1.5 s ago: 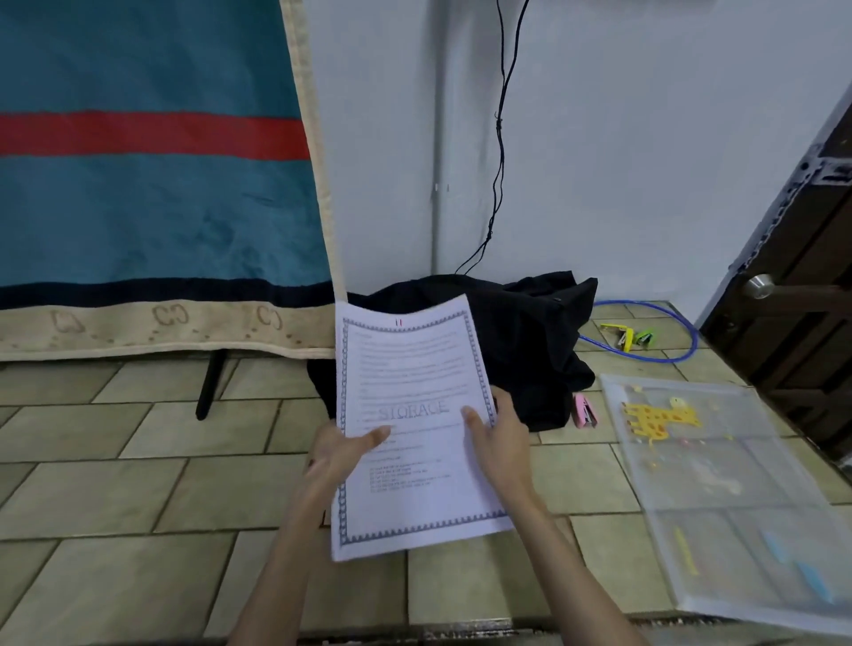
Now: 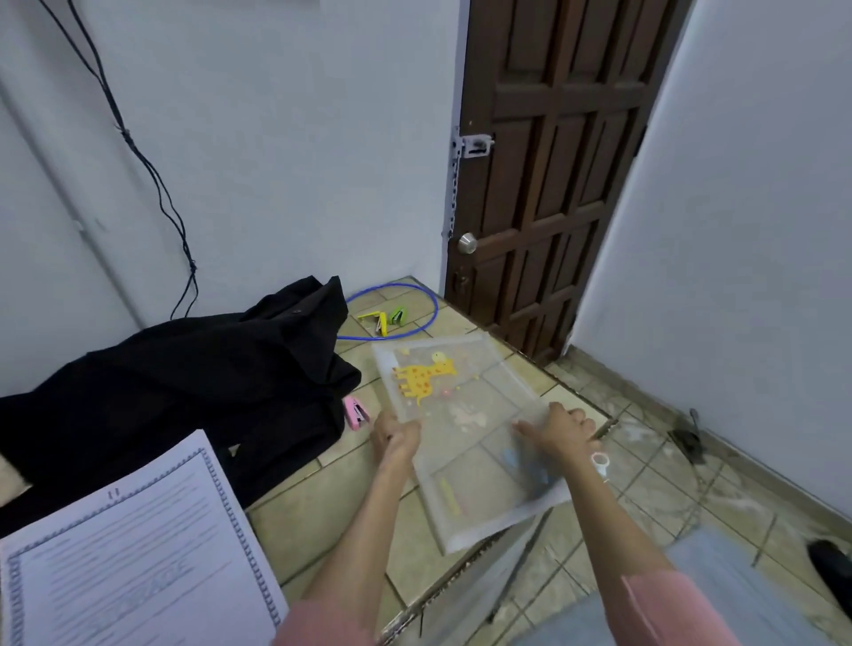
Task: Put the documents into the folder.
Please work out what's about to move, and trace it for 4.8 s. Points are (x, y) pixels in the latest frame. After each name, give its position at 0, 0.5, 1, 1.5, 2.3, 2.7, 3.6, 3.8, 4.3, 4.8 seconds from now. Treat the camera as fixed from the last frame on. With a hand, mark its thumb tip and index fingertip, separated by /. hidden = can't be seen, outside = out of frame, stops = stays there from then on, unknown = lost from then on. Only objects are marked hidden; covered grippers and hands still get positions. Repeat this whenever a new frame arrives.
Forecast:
stapled white documents with decorative border: (140, 566) (140, 566) (140, 566) (140, 566) (204, 544) (249, 561) (160, 555) (158, 569) outside outside
translucent zip folder with giraffe print: (473, 433) (168, 465) outside outside outside outside outside outside outside outside
left hand: (417, 422)/(399, 422) (86, 469)/(81, 460) outside (73, 585)/(32, 623) (6, 639)/(28, 621) (8, 631)/(19, 608) outside outside (78, 621)/(65, 592) outside
right hand: (512, 419)/(545, 420) (303, 416)/(305, 428) outside (79, 626)/outside (232, 493)/(217, 483) (256, 505)/(238, 500) (207, 528)/(197, 518) (209, 541)/(199, 529) (123, 566)/(90, 601) (74, 566)/outside

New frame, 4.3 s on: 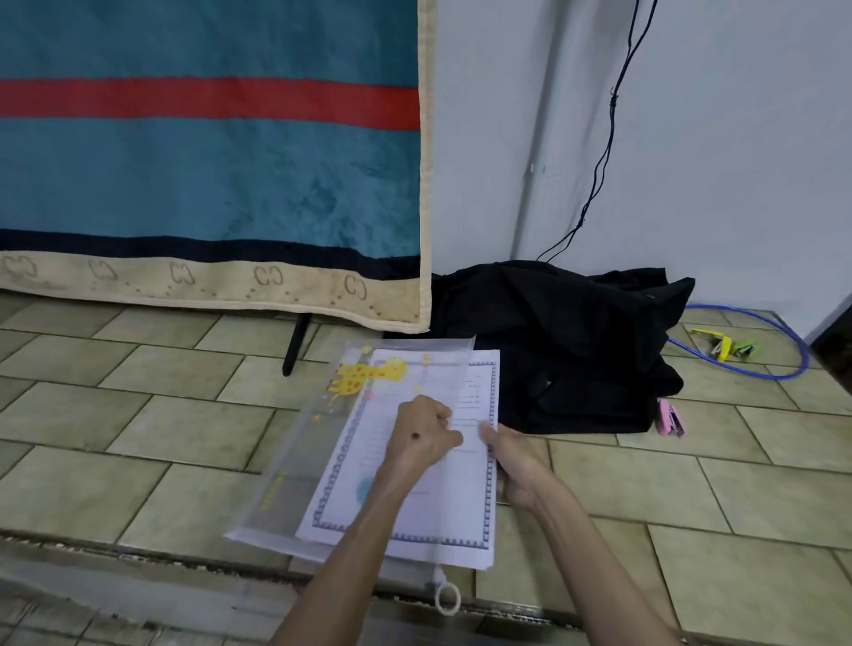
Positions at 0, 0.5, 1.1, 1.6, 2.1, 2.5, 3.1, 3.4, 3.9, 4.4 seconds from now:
stapled white documents with decorative border: (415, 450) (392, 447) (453, 330) (437, 380) (448, 376) (442, 374) (451, 371) (452, 378) (454, 372) (464, 452)
translucent zip folder with giraffe print: (379, 450) (393, 451) (458, 324) (440, 374) (448, 372) (442, 369) (449, 366) (454, 372) (456, 369) (465, 451)
left hand: (455, 432)/(446, 409) (319, 400)/(323, 422) (352, 297)/(330, 267) (354, 312)/(345, 310) (371, 238)/(341, 212) (651, 290)/(644, 286) (469, 254)/(454, 259) (356, 270)/(339, 264) (355, 362)/(347, 346) (380, 413)/(363, 379)
right hand: (482, 418)/(455, 425) (462, 398)/(421, 425) (480, 291)/(477, 291) (551, 282)/(558, 249) (613, 308)/(605, 301) (621, 301)/(603, 296) (606, 291)/(599, 291) (616, 294)/(607, 294) (576, 360)/(587, 336) (558, 433)/(572, 414)

